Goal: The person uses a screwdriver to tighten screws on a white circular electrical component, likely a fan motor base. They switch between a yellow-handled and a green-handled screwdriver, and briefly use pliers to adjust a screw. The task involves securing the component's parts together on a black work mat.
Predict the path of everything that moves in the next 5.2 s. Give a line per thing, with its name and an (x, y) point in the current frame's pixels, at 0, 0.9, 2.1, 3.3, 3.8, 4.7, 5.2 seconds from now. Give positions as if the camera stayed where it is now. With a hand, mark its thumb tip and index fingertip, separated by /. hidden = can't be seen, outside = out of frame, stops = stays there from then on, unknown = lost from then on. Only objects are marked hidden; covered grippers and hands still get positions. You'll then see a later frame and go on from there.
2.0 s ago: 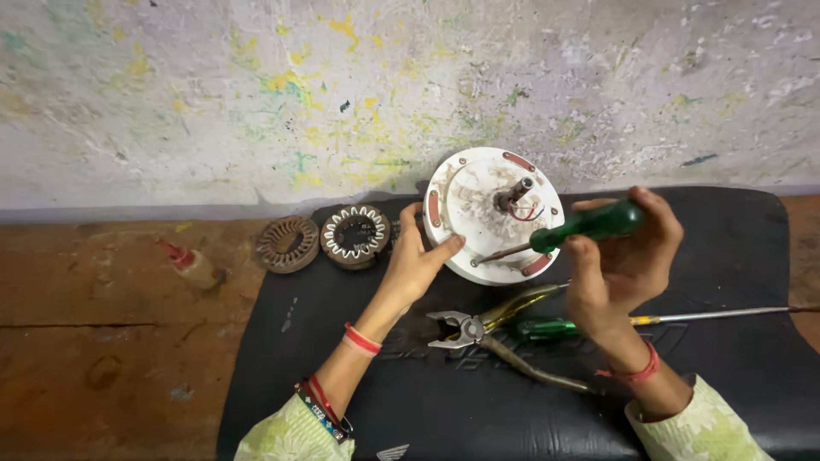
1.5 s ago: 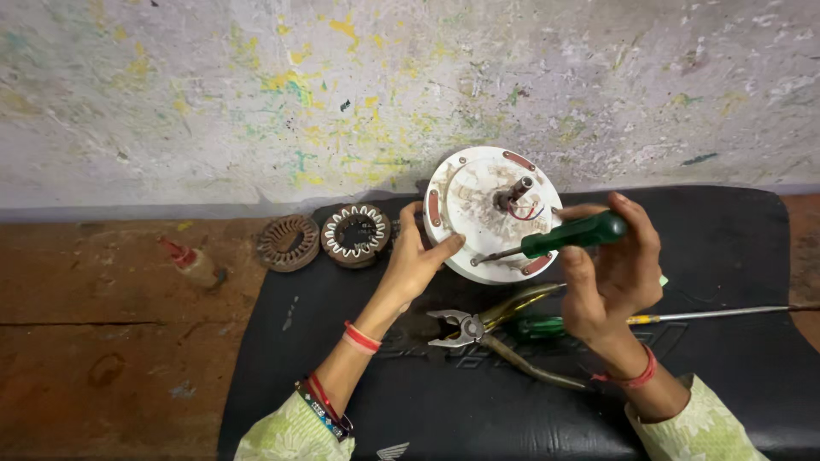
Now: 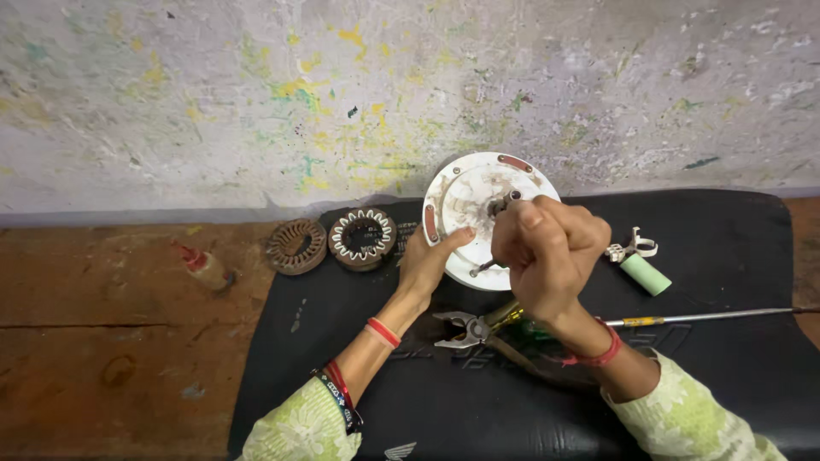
white round fan motor: (487, 218) (487, 221) (488, 218) (492, 211) (471, 224) stops
dark green-handled screwdriver: (502, 259) (519, 227) (505, 257) (571, 229) (636, 159) (602, 178) (599, 180)
left hand: (468, 233)/(455, 220) (473, 236)/(464, 225) (468, 225)/(464, 230) (460, 216)/(452, 217) (438, 220)/(437, 224) (434, 216)/(412, 191) (438, 215)/(416, 191)
right hand: (536, 208)/(538, 259) (566, 168)/(539, 177) (551, 202)/(547, 252) (669, 145)/(650, 187) (753, 65)/(722, 120) (671, 85)/(661, 132) (666, 88)/(659, 137)

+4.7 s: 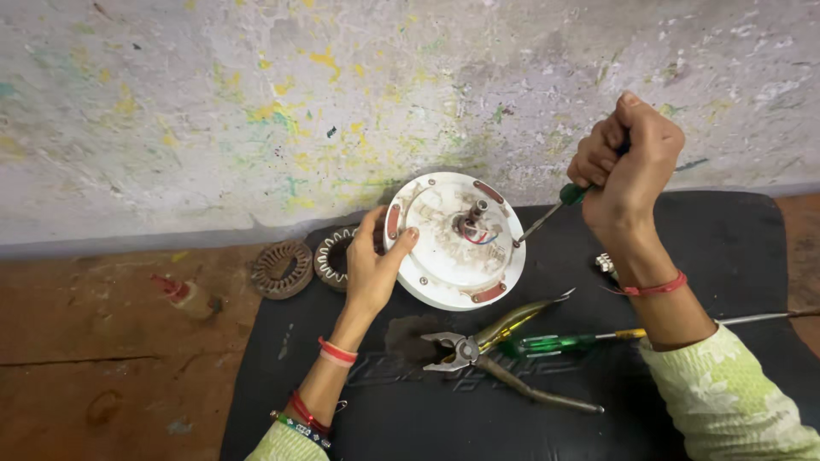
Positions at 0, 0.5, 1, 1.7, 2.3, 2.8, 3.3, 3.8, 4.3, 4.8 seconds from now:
dark green-handled screwdriver: (574, 191) (571, 193) (572, 195) (582, 206) (577, 202) (578, 198) (582, 208) (572, 224) (588, 216) (600, 256)
left hand: (412, 232)/(391, 207) (415, 231)/(395, 207) (414, 231)/(392, 206) (422, 234)/(400, 209) (418, 236)/(403, 210) (424, 237)/(410, 221) (412, 235)/(402, 210) (410, 232)/(401, 204) (406, 228)/(397, 205) (399, 218)/(399, 201)
right hand: (634, 96)/(629, 143) (630, 100)/(628, 148) (634, 99)/(630, 148) (665, 111)/(644, 161) (635, 118)/(635, 118) (669, 109)/(643, 119) (663, 117)/(643, 133) (627, 149)/(608, 164) (654, 147)/(619, 147) (607, 280)/(606, 252)

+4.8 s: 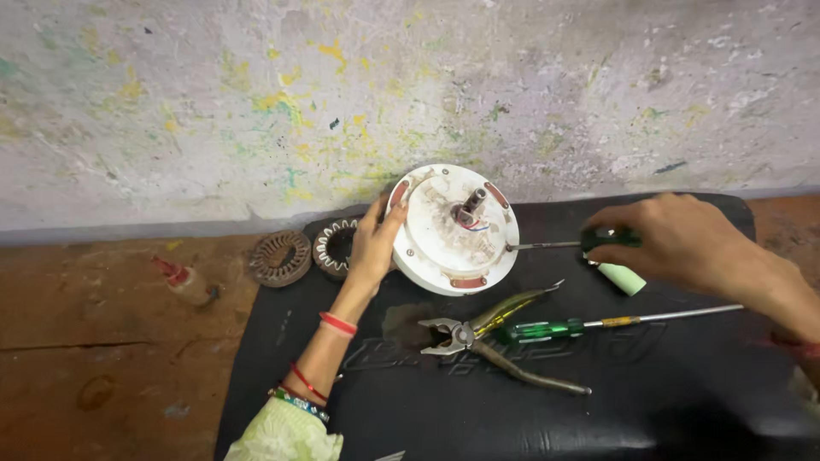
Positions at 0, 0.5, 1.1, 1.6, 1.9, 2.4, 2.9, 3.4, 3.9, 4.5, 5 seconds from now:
white round fan motor: (452, 229) (454, 228) (468, 230) (463, 218) (461, 202) (475, 194) (479, 190) (479, 185) (475, 178) (480, 184) (483, 184)
dark green-handled screwdriver: (589, 241) (588, 252) (578, 279) (540, 309) (514, 303) (517, 294) (510, 301) (508, 289) (500, 277) (517, 287) (517, 288)
left hand: (402, 205)/(401, 191) (442, 242)/(414, 206) (463, 257)/(413, 189) (457, 244)/(414, 170) (461, 211)/(426, 143) (476, 187)/(448, 139) (481, 187)/(448, 134) (486, 184)/(450, 134) (476, 172)/(439, 126) (466, 176)/(455, 135) (470, 171)/(452, 145)
right hand: (596, 262)/(595, 238) (584, 266)/(590, 247) (574, 287)/(568, 270) (545, 324)/(529, 294) (516, 313)/(504, 289) (519, 296)/(511, 279) (515, 295)/(491, 279) (508, 289)/(488, 269) (506, 305)/(488, 262) (537, 284)/(509, 273) (528, 291)/(508, 279)

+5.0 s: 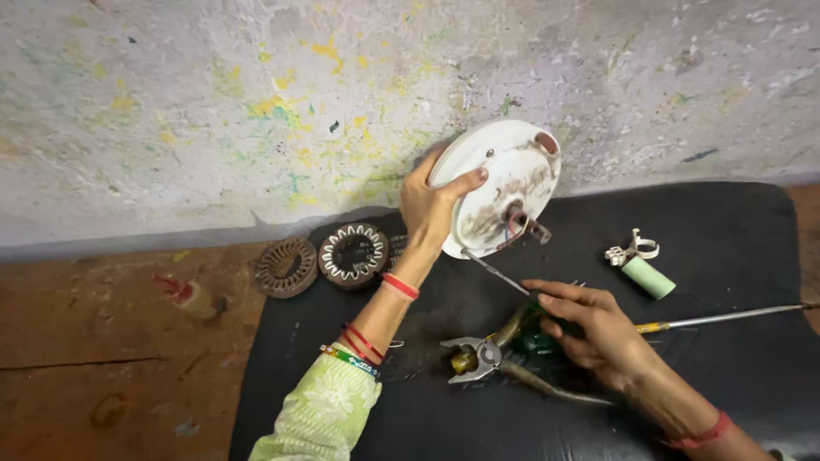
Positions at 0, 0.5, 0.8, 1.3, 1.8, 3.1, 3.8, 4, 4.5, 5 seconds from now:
white round fan motor: (495, 188) (502, 181) (499, 180) (495, 178) (496, 175) (495, 181) (497, 185) (497, 186) (502, 177) (507, 171)
dark green-handled screwdriver: (534, 297) (528, 291) (524, 296) (516, 292) (510, 281) (526, 293) (545, 287) (546, 288) (547, 289) (527, 272)
left hand: (481, 175)/(460, 147) (491, 167)/(459, 136) (487, 159)/(457, 135) (478, 156)/(452, 132) (481, 154)/(456, 136) (472, 161)/(465, 141) (462, 201)/(469, 143) (469, 189)/(472, 137) (494, 184)/(470, 126) (485, 158)/(464, 133)
right hand: (547, 301)/(525, 286) (546, 293)/(520, 277) (541, 296)/(516, 279) (527, 296)/(508, 280) (520, 297)/(510, 273) (542, 291)/(512, 275) (561, 280)/(535, 276) (562, 281)/(536, 274) (558, 286)/(537, 274) (529, 287)/(522, 264)

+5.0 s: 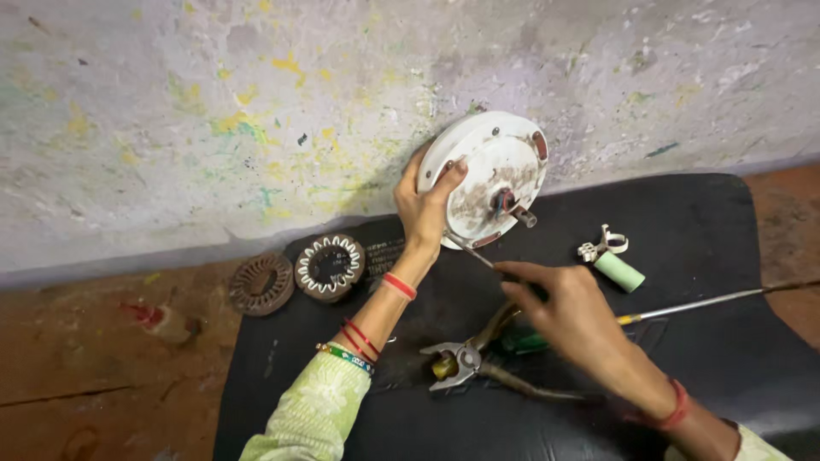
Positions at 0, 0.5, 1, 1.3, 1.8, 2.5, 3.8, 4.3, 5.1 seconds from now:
dark green-handled screwdriver: (507, 275) (493, 272) (478, 272) (482, 270) (581, 255) (572, 267) (569, 264) (557, 279) (555, 269)
left hand: (461, 168)/(440, 145) (451, 166)/(434, 148) (451, 163)/(434, 148) (446, 163)/(434, 147) (434, 160)/(430, 148) (437, 164)/(427, 151) (439, 172)/(429, 156) (449, 172)/(428, 152) (456, 171)/(425, 137)
right hand: (510, 290)/(502, 268) (493, 287)/(483, 265) (509, 311)/(481, 261) (506, 306)/(483, 264) (578, 273)/(579, 243) (569, 285)/(572, 256) (565, 278)/(568, 249) (557, 284)/(550, 267) (565, 263)/(550, 274)

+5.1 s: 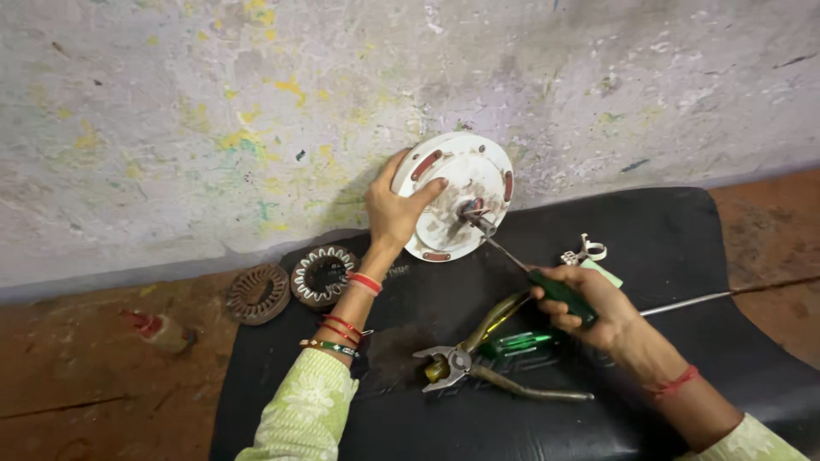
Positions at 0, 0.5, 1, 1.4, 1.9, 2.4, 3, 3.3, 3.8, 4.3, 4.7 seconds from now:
white round fan motor: (452, 197) (452, 198) (450, 193) (451, 190) (450, 203) (448, 212) (448, 214) (449, 213) (447, 215) stops
dark green-handled screwdriver: (536, 275) (531, 276) (527, 265) (521, 258) (523, 283) (542, 279) (548, 307) (544, 308) (571, 305) (570, 328) (570, 328)
left hand: (441, 184)/(411, 152) (441, 184)/(412, 154) (444, 180)/(416, 151) (446, 185)/(412, 149) (440, 195)/(411, 160) (424, 189)/(408, 173) (426, 191)/(410, 173) (424, 191)/(411, 173) (422, 192)/(412, 176) (405, 186)/(411, 176) (383, 186)/(395, 181)
right hand: (545, 270)/(531, 280) (546, 273)/(524, 264) (532, 272)/(518, 265) (524, 268)/(516, 260) (523, 295)/(519, 262) (548, 291)/(540, 266) (551, 317)/(549, 292) (547, 316)/(545, 291) (565, 310)/(571, 284) (529, 199)/(511, 199) (501, 220)/(491, 225)

